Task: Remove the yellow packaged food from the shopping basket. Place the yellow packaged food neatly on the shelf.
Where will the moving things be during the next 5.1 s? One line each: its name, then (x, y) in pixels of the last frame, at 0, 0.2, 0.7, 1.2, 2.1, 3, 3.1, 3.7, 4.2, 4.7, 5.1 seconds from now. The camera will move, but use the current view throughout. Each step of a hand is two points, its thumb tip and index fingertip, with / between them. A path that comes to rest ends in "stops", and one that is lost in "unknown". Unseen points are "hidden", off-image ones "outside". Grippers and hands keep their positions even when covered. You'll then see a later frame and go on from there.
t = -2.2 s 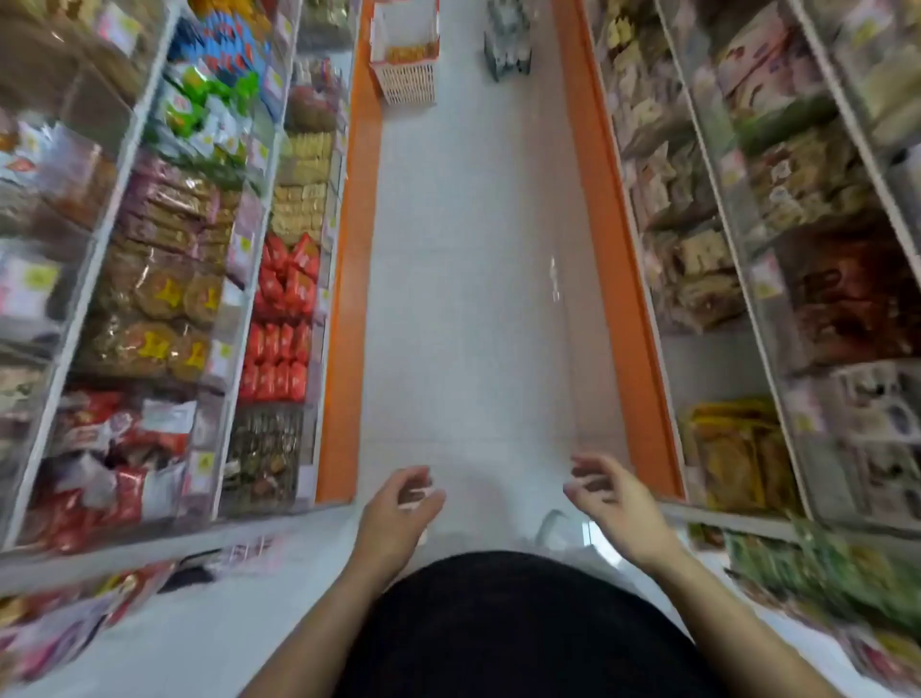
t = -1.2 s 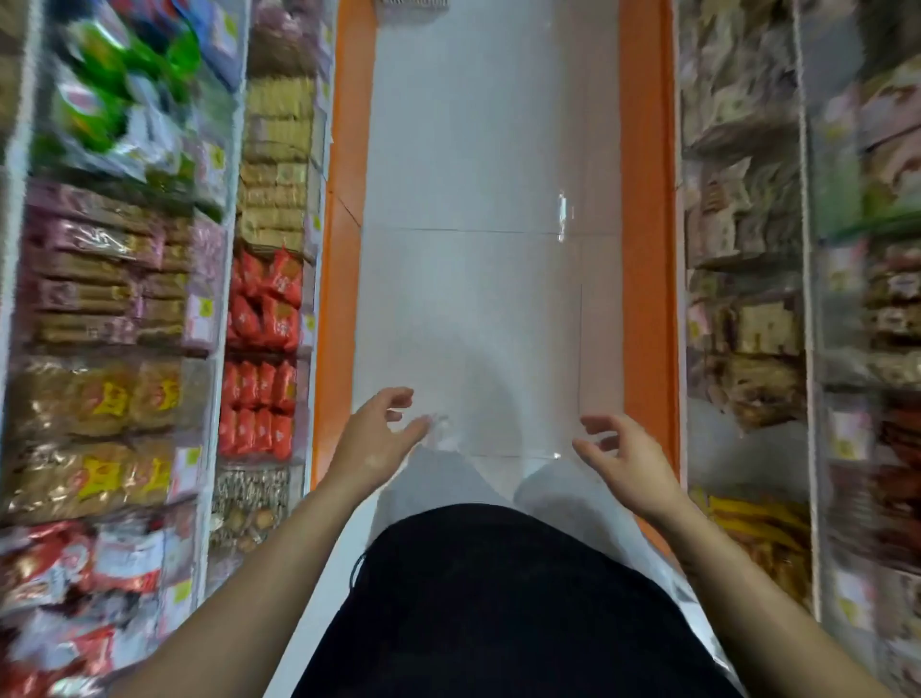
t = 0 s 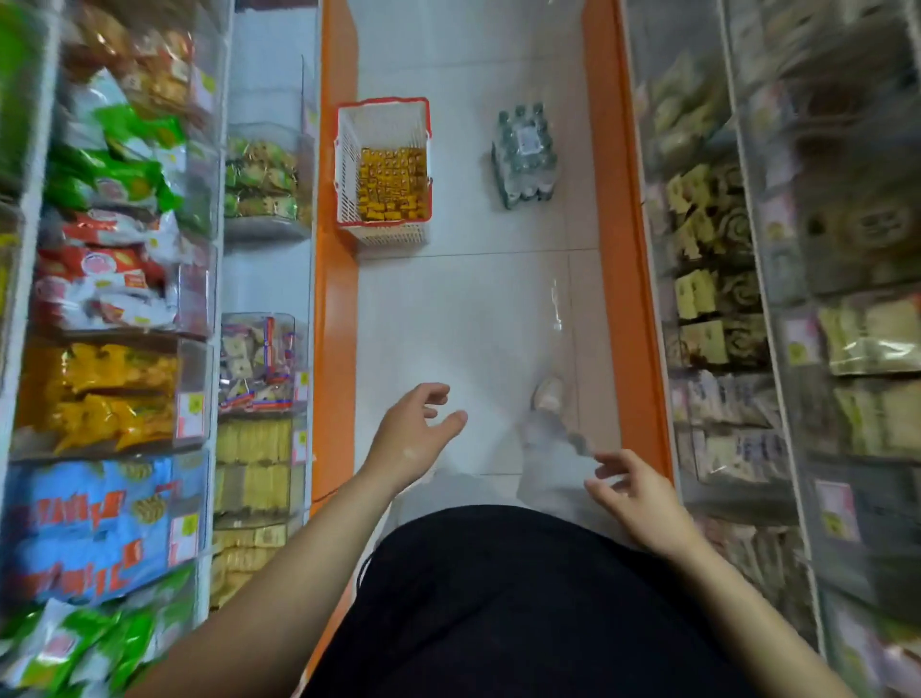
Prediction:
bunch of yellow snack packets: hidden hidden hidden hidden hidden hidden hidden (376, 169) (375, 161) (354, 125) (350, 102)
left hand: (460, 410)/(448, 388) (478, 320)/(461, 306) (465, 141)/(451, 138) outside outside (373, 121)/(366, 138) (381, 146)/(372, 161) (395, 170)/(376, 170) (388, 164)/(370, 167) (347, 114)/(335, 124) (347, 79)/(326, 100)
right hand: (585, 479)/(593, 455) (603, 350)/(606, 334) (573, 92)/(580, 90) outside outside (371, 99)/(364, 105) (376, 131)/(367, 133) (387, 166)/(378, 159) (377, 155)/(369, 152) (346, 109)/(340, 110) (341, 84)/(329, 88)

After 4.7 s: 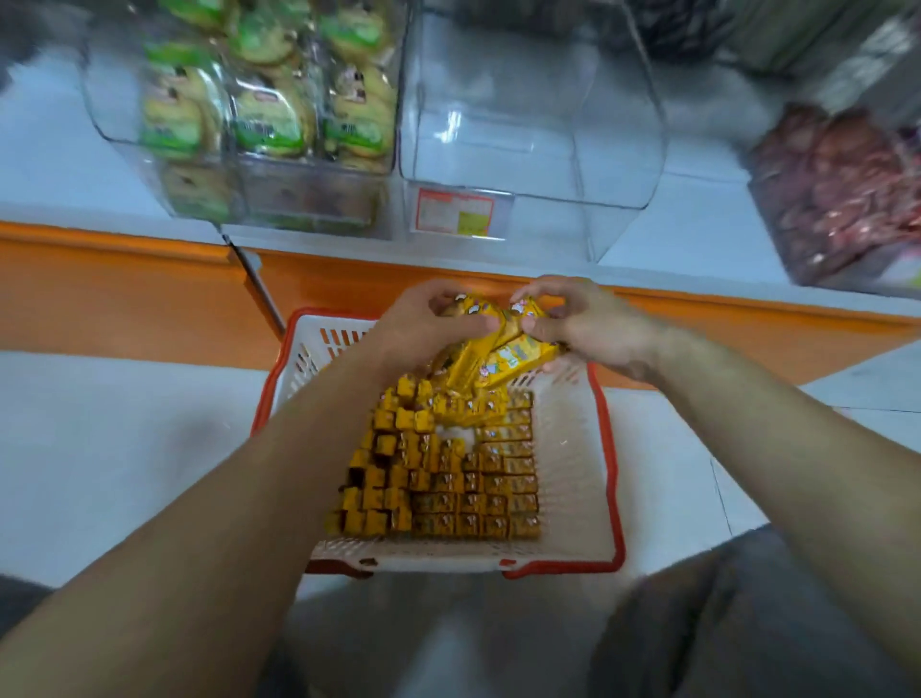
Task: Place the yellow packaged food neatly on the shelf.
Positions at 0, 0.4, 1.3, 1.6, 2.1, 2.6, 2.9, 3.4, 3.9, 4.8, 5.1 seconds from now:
bunch of yellow snack packets: (478, 345) (478, 304) (404, 135) (323, 76) (332, 113) (353, 113) (362, 134) (347, 117) (321, 90) (368, 109) (387, 136)
yellow snack packet: hidden hidden (505, 139) (462, 83) (433, 74) (436, 58) stops
yellow snack packet: hidden hidden hidden hidden hidden hidden (422, 143) (503, 88) (476, 75) (461, 58) (461, 58)
yellow snack packet: hidden hidden hidden hidden hidden hidden hidden hidden hidden (396, 97) (465, 110)
left hand: (501, 324)/(481, 297) (530, 278)/(484, 232) (468, 111)/(414, 83) (393, 40)/(333, 13) (381, 94)/(333, 59) (404, 58)/(360, 72) (414, 48)/(420, 102) (382, 96)/(365, 85) (363, 82)/(336, 50) (399, 98)/(374, 73) (450, 127)/(434, 101)
right hand: (518, 322)/(507, 304) (529, 270)/(516, 237) (501, 89)/(488, 103) (459, 79)/(470, 57) (434, 79)/(442, 90) (429, 69)/(423, 50) (398, 157)/(409, 128) (501, 96)/(512, 67) (481, 51)/(485, 29) (461, 69)/(455, 36) (477, 75)/(474, 75)

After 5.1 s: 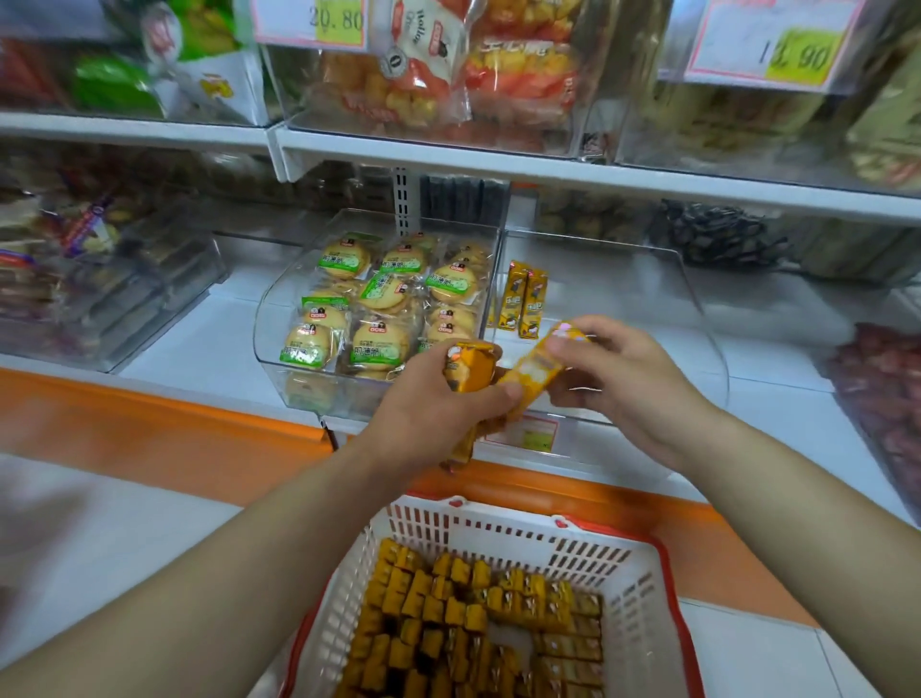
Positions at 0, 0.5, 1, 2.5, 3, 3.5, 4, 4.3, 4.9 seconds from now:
yellow snack packet: (532, 373) (536, 392) (568, 308) (553, 304) stops
yellow snack packet: hidden (457, 383) (453, 381) (519, 380) (542, 384) (582, 298) (579, 306) (590, 312) (610, 340)
left hand: (519, 384)/(507, 359) (506, 358)/(490, 348) (471, 354)/(470, 327) (527, 364)/(509, 340) (542, 358)/(533, 343) (513, 396)/(473, 339) (511, 393)/(476, 337) (497, 389)/(480, 359) (456, 618)/(445, 566)
right hand: (543, 343)/(542, 339) (526, 388)/(521, 345) (566, 311)/(570, 277) (541, 417)/(543, 404) (551, 383)/(556, 327) (585, 297)/(589, 264) (574, 304)/(591, 293) (587, 317)/(601, 298) (528, 606)/(529, 584)

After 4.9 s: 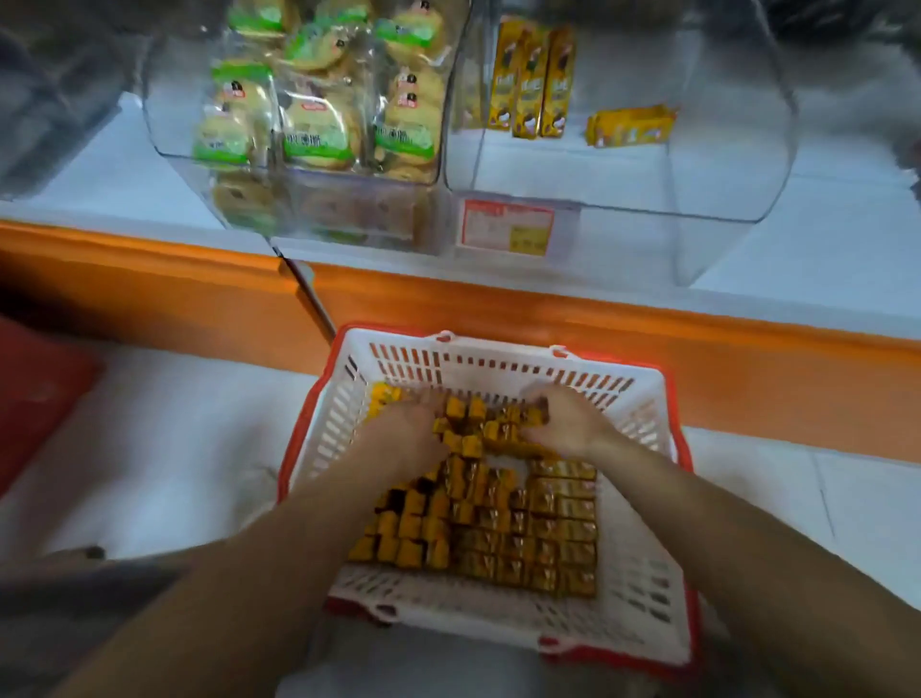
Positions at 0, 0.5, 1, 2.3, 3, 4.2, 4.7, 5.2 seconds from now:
bunch of yellow snack packets: hidden hidden (500, 426) (516, 427) (557, 322) (542, 187) (522, 183) (508, 191)
yellow snack packet: hidden hidden hidden hidden (651, 389) (648, 258) (636, 272) (633, 275)
left hand: (448, 445)/(437, 401) (476, 468)/(474, 396) (485, 454)/(478, 391) (485, 452)/(483, 411) (557, 340)/(530, 264) (609, 148)/(502, 138) (525, 154)/(493, 125) (515, 168)/(514, 159)
right hand: (522, 433)/(523, 414) (493, 458)/(518, 417) (504, 445)/(516, 418) (526, 426)/(547, 401) (578, 288)/(565, 263) (582, 158)/(584, 142) (529, 213)/(568, 147) (559, 193)/(569, 136)

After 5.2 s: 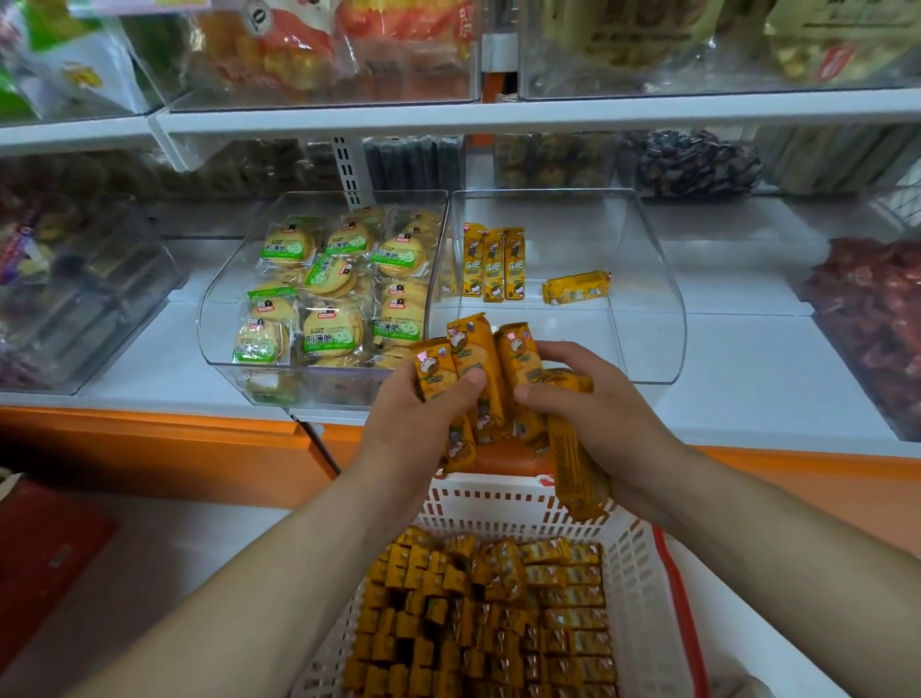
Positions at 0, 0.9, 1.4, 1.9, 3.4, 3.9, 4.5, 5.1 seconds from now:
yellow snack packet: (576, 288) (576, 288) (576, 288) (576, 288) (576, 288) (576, 288) (560, 292) (522, 308)
bunch of yellow snack packets: (475, 389) (462, 387) (456, 386) (441, 394) (401, 325) (391, 303) stops
yellow snack packet: (576, 449) (542, 450) (554, 405) (566, 371) (540, 250) (533, 247) stops
left hand: (478, 374)/(478, 361) (496, 346)/(484, 351) (483, 346)/(468, 343) (468, 355)/(459, 351) (425, 287)/(409, 285) (412, 270)/(392, 270) stops
right hand: (511, 391)/(514, 348) (479, 393)/(480, 355) (537, 343)/(516, 330) (562, 321)/(539, 299) (538, 270)/(555, 239) (550, 253)/(543, 232) (569, 276)/(571, 253) (515, 284)/(512, 273)

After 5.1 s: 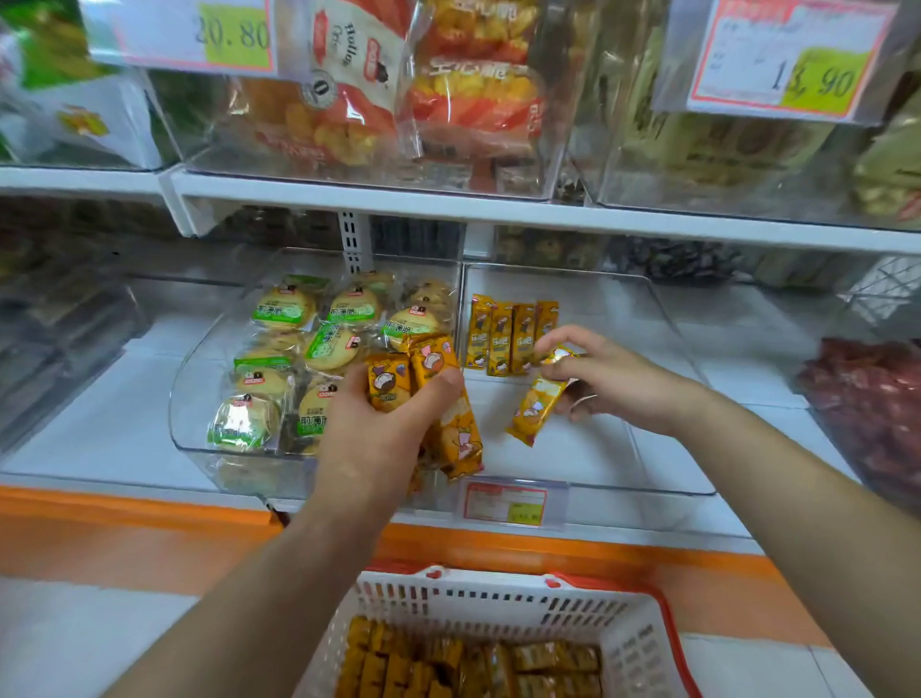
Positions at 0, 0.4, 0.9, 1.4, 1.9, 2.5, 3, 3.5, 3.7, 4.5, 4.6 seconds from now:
yellow snack packet: (544, 396) (547, 408) (576, 342) (567, 337) (576, 335) stops
bunch of yellow snack packets: (424, 403) (450, 414) (425, 406) (412, 402) (415, 403) (495, 449) (476, 426) (480, 419) (475, 414) (544, 466) (545, 479)
yellow snack packet: hidden hidden hidden hidden hidden (541, 453) (652, 383) (623, 333) (613, 338) (656, 345) (656, 345)
left hand: (452, 370)/(424, 365) (478, 379)/(459, 372) (454, 372)/(433, 367) (436, 374)/(419, 368) (438, 367)/(418, 366) (545, 406)/(519, 401) (514, 419)/(494, 401) (510, 419)/(494, 386) (502, 419)/(487, 387) (580, 473)/(563, 426) (596, 486)/(579, 441)
right hand: (540, 372)/(538, 360) (560, 419)/(572, 402) (575, 347)/(579, 303) (579, 336)/(576, 311) (576, 335)/(603, 307) (527, 472)/(541, 413) (659, 384)/(683, 356) (625, 329)/(627, 301) (616, 329)/(615, 305) (575, 399)/(551, 371) (581, 418)/(561, 395)

